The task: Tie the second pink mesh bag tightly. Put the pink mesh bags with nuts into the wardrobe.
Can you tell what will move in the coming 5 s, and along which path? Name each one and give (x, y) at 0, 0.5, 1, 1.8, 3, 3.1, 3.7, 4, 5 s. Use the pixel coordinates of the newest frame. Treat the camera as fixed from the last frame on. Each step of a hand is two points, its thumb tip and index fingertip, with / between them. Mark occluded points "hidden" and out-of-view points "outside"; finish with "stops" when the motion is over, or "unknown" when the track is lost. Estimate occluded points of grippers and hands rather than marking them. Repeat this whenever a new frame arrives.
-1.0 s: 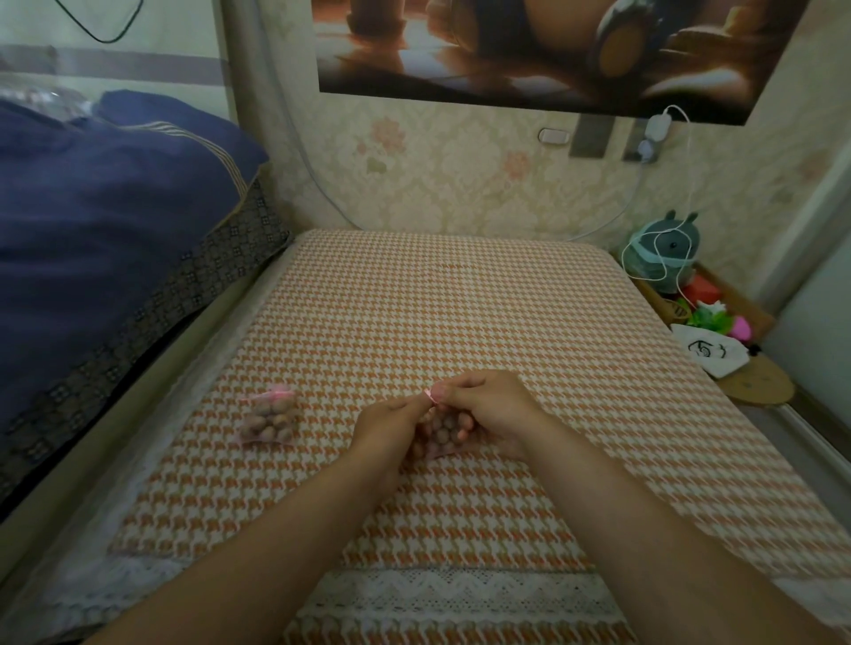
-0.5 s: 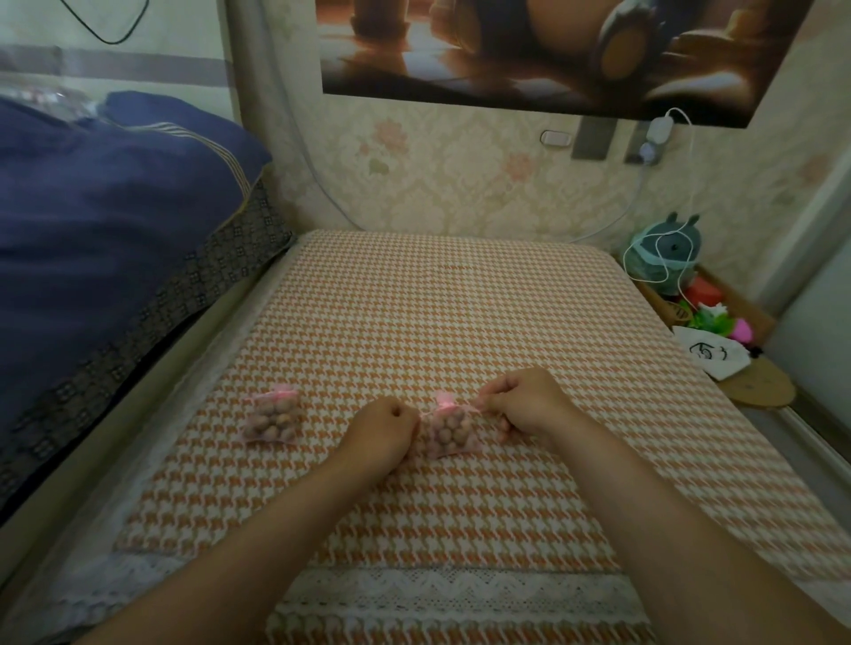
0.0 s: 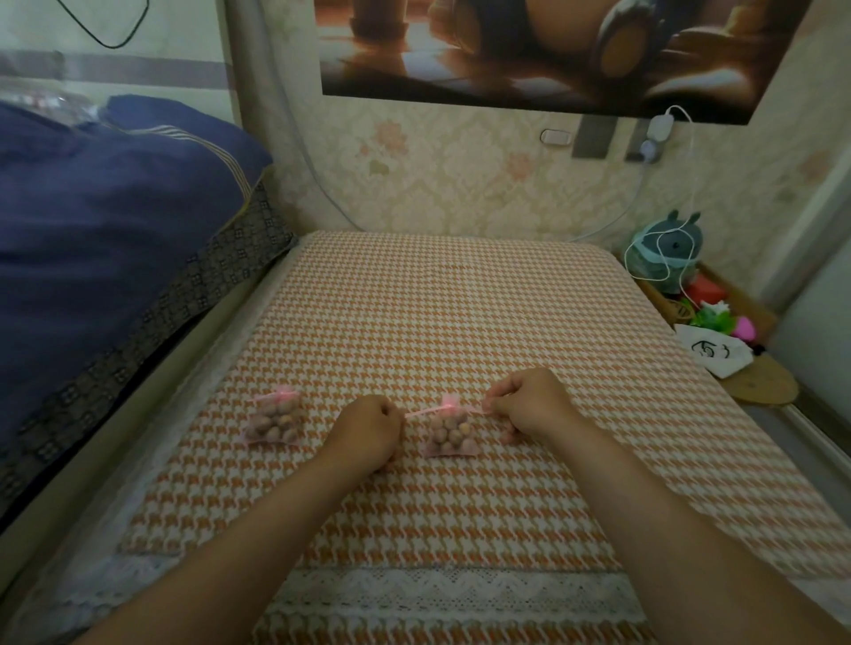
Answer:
pink mesh bag of nuts: (451, 431) (446, 424) (467, 414) (484, 411) hidden hidden hidden hidden hidden
pink mesh bag of nuts: (275, 420) (344, 410) (417, 400) (447, 381) hidden hidden hidden hidden hidden
left hand: (397, 408)/(401, 436) (320, 427)/(309, 386) (443, 425)/(427, 379) (466, 421)/(457, 365) unknown
right hand: (488, 407)/(491, 404) (432, 446)/(425, 383) (448, 437)/(447, 386) (471, 421)/(465, 374) unknown

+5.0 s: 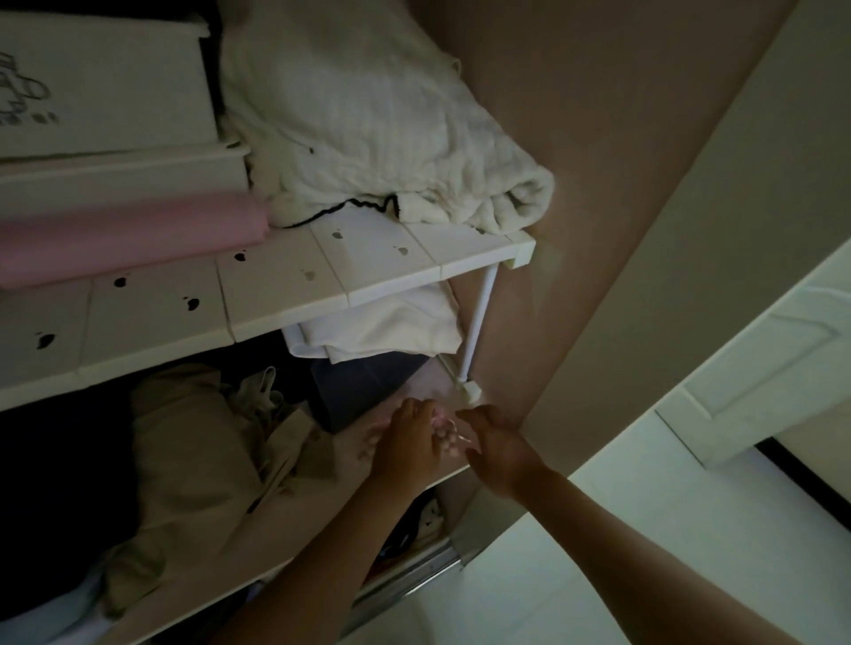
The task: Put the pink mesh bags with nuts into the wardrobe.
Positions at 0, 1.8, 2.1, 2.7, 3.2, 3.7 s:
pink mesh bag of nuts: (459, 436) (484, 430) (484, 430) (484, 430) hidden hidden
pink mesh bag of nuts: (436, 432) (402, 442) (462, 405) hidden outside hidden
left hand: (440, 436)/(440, 406) (408, 454)/(408, 438) (466, 426)/(455, 392) unknown
right hand: (468, 448)/(458, 408) (411, 471)/(403, 426) (469, 444)/(469, 377) unknown

